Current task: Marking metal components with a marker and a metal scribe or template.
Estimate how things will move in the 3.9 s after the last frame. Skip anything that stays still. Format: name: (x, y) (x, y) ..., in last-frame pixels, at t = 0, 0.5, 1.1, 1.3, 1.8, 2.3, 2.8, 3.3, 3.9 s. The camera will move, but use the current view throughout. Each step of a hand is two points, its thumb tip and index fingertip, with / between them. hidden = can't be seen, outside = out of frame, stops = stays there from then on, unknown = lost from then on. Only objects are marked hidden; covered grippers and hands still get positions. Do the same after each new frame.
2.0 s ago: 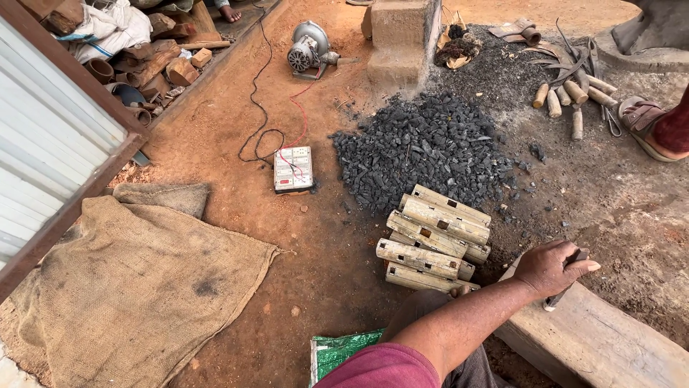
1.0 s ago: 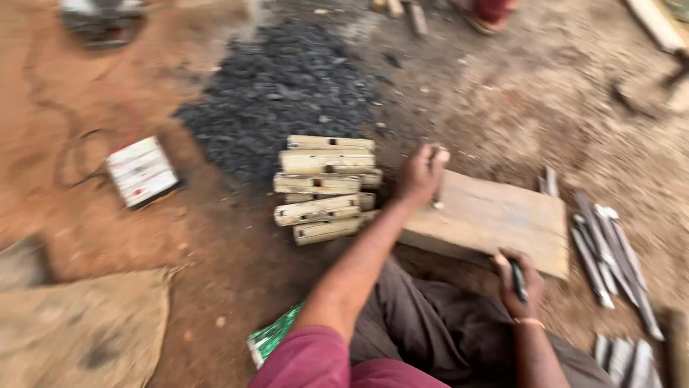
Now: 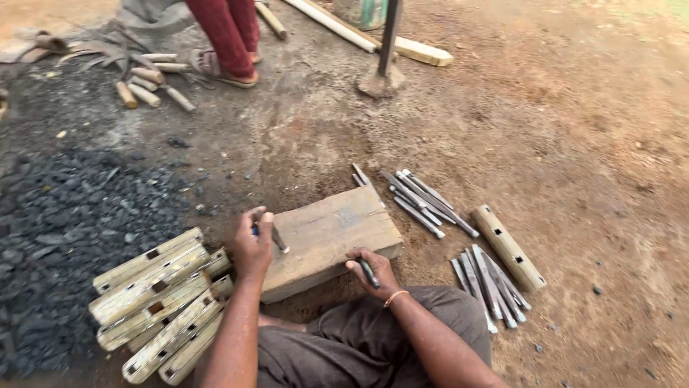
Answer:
flat steel chisel: (274, 234) (290, 254) (289, 255) (287, 254) (288, 253) (290, 252) (293, 255) (285, 251) (499, 257)
black marker with blue tip: (368, 273) (381, 265) (330, 269) (325, 266) (321, 263) (322, 263) (327, 267) (306, 272) (515, 280)
blue marker cap: (255, 228) (262, 238) (268, 249) (268, 249) (269, 248) (270, 247) (273, 249) hidden hidden
left hand: (266, 214)/(260, 211) (276, 226)/(279, 235) (279, 234)/(284, 242) (277, 233)/(283, 241) (279, 232)/(284, 238) (281, 232)/(286, 239) (283, 233)/(289, 238) (276, 234)/(283, 237) (281, 231)/(282, 234)
right hand: (347, 263)/(348, 255) (360, 261)/(354, 250) (308, 267)/(315, 258) (304, 262)/(311, 255) (301, 260)/(308, 254) (302, 261)/(309, 256) (308, 263)/(314, 258) (308, 262)/(299, 247) (506, 271)/(506, 262)

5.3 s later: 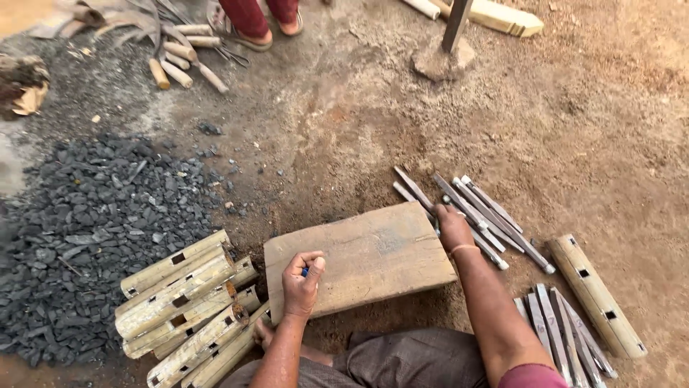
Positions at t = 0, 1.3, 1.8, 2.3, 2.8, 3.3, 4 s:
flat steel chisel: (419, 194) (353, 248) (315, 237) (210, 293) (208, 309) (297, 279) (303, 275)
black marker with blue tip: hidden hidden hidden (343, 347) (310, 363) (451, 294) (426, 303)
blue marker cap: (305, 271) (329, 275) (272, 288) (201, 303) (171, 327) (221, 300) (280, 268)
left hand: (320, 260)/(321, 254) (308, 255)/(326, 244) (323, 253)/(316, 236) (205, 286)/(208, 282) (170, 306)/(169, 305) (294, 266)/(289, 254) (294, 257)/(287, 255)

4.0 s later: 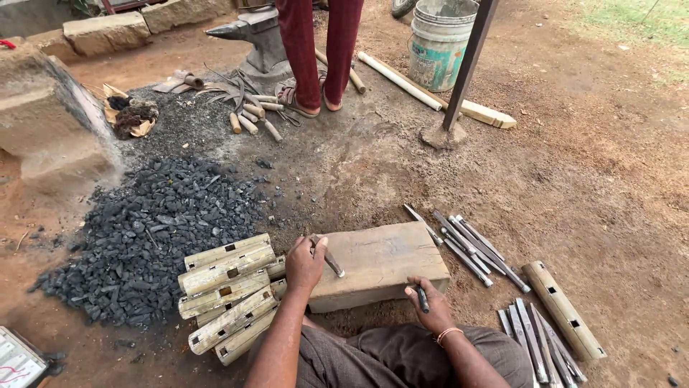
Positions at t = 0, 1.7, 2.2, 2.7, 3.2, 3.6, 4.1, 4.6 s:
flat steel chisel: (328, 258) (335, 248) (336, 249) (336, 251) (333, 231) (333, 250) stops
black marker with blue tip: (422, 299) hidden hidden hidden (382, 318) (434, 297) (420, 297) (423, 295)
left hand: (325, 240)/(318, 242) (343, 230)/(334, 233) (344, 231)/(334, 237) (342, 232)/(333, 237) (339, 233)/(331, 235) (339, 231)/(333, 230) (338, 232)/(332, 231) (339, 236)/(332, 238)

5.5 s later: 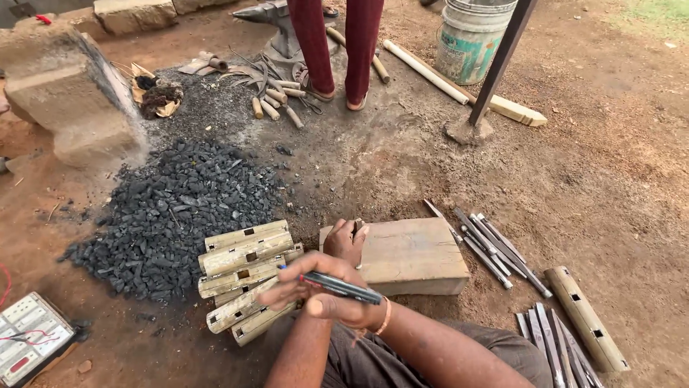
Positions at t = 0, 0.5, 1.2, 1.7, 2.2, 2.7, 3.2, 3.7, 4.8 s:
flat steel chisel: (357, 226) (360, 242) (361, 246) stops
black marker with blue tip: (339, 286) (442, 282) (464, 283) (496, 221) (454, 294) (439, 298) (437, 299) stops
left hand: (365, 227)/(352, 224) (364, 226)/(358, 231) (368, 230)/(361, 229) (369, 231)/(361, 229) (367, 232)/(358, 230) (371, 220)/(365, 220) stops
right hand: (315, 300)/(288, 271) (423, 269)/(422, 255) (446, 268)/(445, 258) (497, 208)/(480, 193) (432, 282)/(439, 268) (421, 287)/(429, 274) (419, 288)/(426, 274) (417, 290)/(424, 277) (417, 291)/(422, 279)

